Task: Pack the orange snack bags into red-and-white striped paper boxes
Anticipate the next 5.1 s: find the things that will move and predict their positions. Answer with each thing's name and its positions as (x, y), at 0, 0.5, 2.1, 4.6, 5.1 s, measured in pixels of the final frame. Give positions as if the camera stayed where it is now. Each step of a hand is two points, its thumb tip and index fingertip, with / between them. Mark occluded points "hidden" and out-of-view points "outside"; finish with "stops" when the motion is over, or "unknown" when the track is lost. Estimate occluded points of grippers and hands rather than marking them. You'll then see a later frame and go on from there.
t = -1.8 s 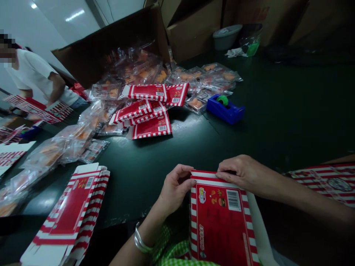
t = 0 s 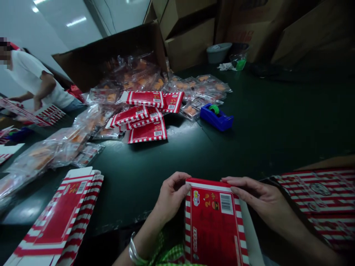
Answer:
red-and-white striped paper box: (215, 229) (210, 215) (208, 215) (226, 243) (227, 136)
left hand: (192, 185)/(192, 181) (198, 177)/(193, 184) (189, 167)/(187, 171) (235, 196)/(232, 179) (174, 152)/(176, 138)
right hand: (232, 188)/(226, 183) (229, 168)/(224, 169) (229, 119)/(228, 124) (256, 210)/(231, 172) (239, 116)/(236, 115)

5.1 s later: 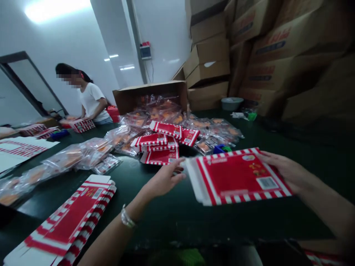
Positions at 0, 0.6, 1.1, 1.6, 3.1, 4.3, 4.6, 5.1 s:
red-and-white striped paper box: (239, 177) (194, 132) stops
red-and-white striped paper box: (67, 220) (79, 212) (169, 193) (193, 210) (196, 236) (205, 252) outside (208, 265)
left hand: (189, 179)/(192, 167) (88, 183)/(85, 183) (143, 175)/(140, 170) (165, 195)/(169, 194) (184, 208)/(178, 192) (188, 208)/(187, 197) (186, 209)/(188, 211) (191, 206)/(187, 209)
right hand: (248, 162)/(247, 160) (192, 150)/(192, 147) (165, 186)/(162, 184) (178, 196)/(173, 190) (205, 207)/(196, 199) (216, 211)/(214, 199) (216, 216)/(216, 218) (217, 214)/(216, 206)

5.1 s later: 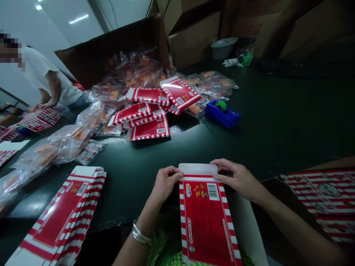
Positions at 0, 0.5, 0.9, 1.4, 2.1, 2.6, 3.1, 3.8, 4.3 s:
red-and-white striped paper box: (206, 218) (207, 224) (211, 227) (210, 224) (207, 227) (212, 229) (205, 204) (204, 196) (205, 209)
left hand: (185, 173)/(181, 176) (186, 178)/(188, 179) (193, 176)/(193, 178) (192, 174)/(193, 178) (183, 179)/(187, 181) (191, 189)/(193, 183) (186, 176)/(186, 178) (185, 175)/(185, 176) (189, 175)/(187, 177)
right hand: (213, 175)/(211, 166) (214, 183)/(215, 186) (208, 179)/(211, 180) (204, 174)/(206, 181) (217, 188)/(206, 180) (222, 187)/(212, 182) (239, 118)/(234, 119) (238, 110)/(235, 111) (239, 113)/(234, 115)

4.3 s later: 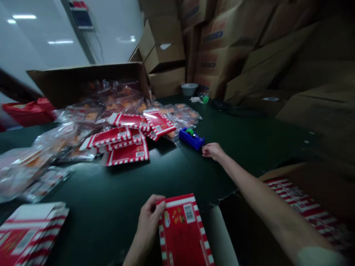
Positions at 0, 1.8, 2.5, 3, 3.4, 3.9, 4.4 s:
red-and-white striped paper box: (183, 235) (124, 111) (109, 116) stops
red-and-white striped paper box: (19, 240) outside (113, 203) (148, 198) (153, 194) (178, 212) (176, 228)
left hand: (167, 199)/(166, 202) (25, 212)/(6, 204) (90, 181)/(89, 176) (140, 200)/(144, 193) (145, 186)/(150, 185) (155, 191)/(157, 192) (161, 193)/(163, 194)
right hand: (204, 140)/(201, 141) (135, 109)/(133, 115) (115, 190)/(116, 185) unknown

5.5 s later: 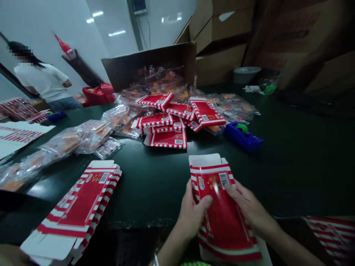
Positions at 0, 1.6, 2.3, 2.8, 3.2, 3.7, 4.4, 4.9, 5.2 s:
red-and-white striped paper box: (222, 208) (203, 176) (214, 226) (220, 256) (225, 255) (233, 265) (225, 251) (221, 215) (221, 214)
left hand: (203, 189)/(196, 174) (204, 197)/(196, 179) (200, 186)/(200, 182) (211, 197)/(207, 193) (214, 192)/(215, 196) (213, 206)/(211, 195) (210, 197)/(204, 201) (207, 191)/(200, 197) (206, 190)/(200, 197)

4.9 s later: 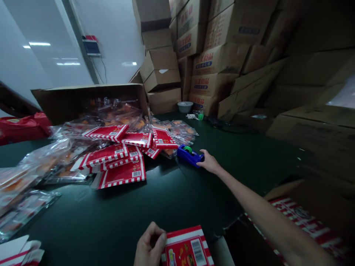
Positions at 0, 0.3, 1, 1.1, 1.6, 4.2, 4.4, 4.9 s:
red-and-white striped paper box: (187, 253) (187, 250) (186, 256) outside (184, 188) (142, 136) stops
red-and-white striped paper box: (14, 253) (14, 253) (14, 253) (14, 253) (14, 253) outside (108, 252) (166, 242)
left hand: (166, 229)/(162, 240) (165, 229)/(162, 239) (167, 229)/(166, 234) (169, 231)/(168, 237) (167, 233)/(180, 227) outside (83, 200)/(84, 197) (137, 229)/(141, 224)
right hand: (196, 154)/(197, 151) (195, 145)/(195, 146) (200, 157)/(198, 158) (199, 158)/(198, 159) (232, 207)/(230, 213) (148, 185)/(148, 178) (128, 231)/(127, 210) (150, 233)/(147, 217)

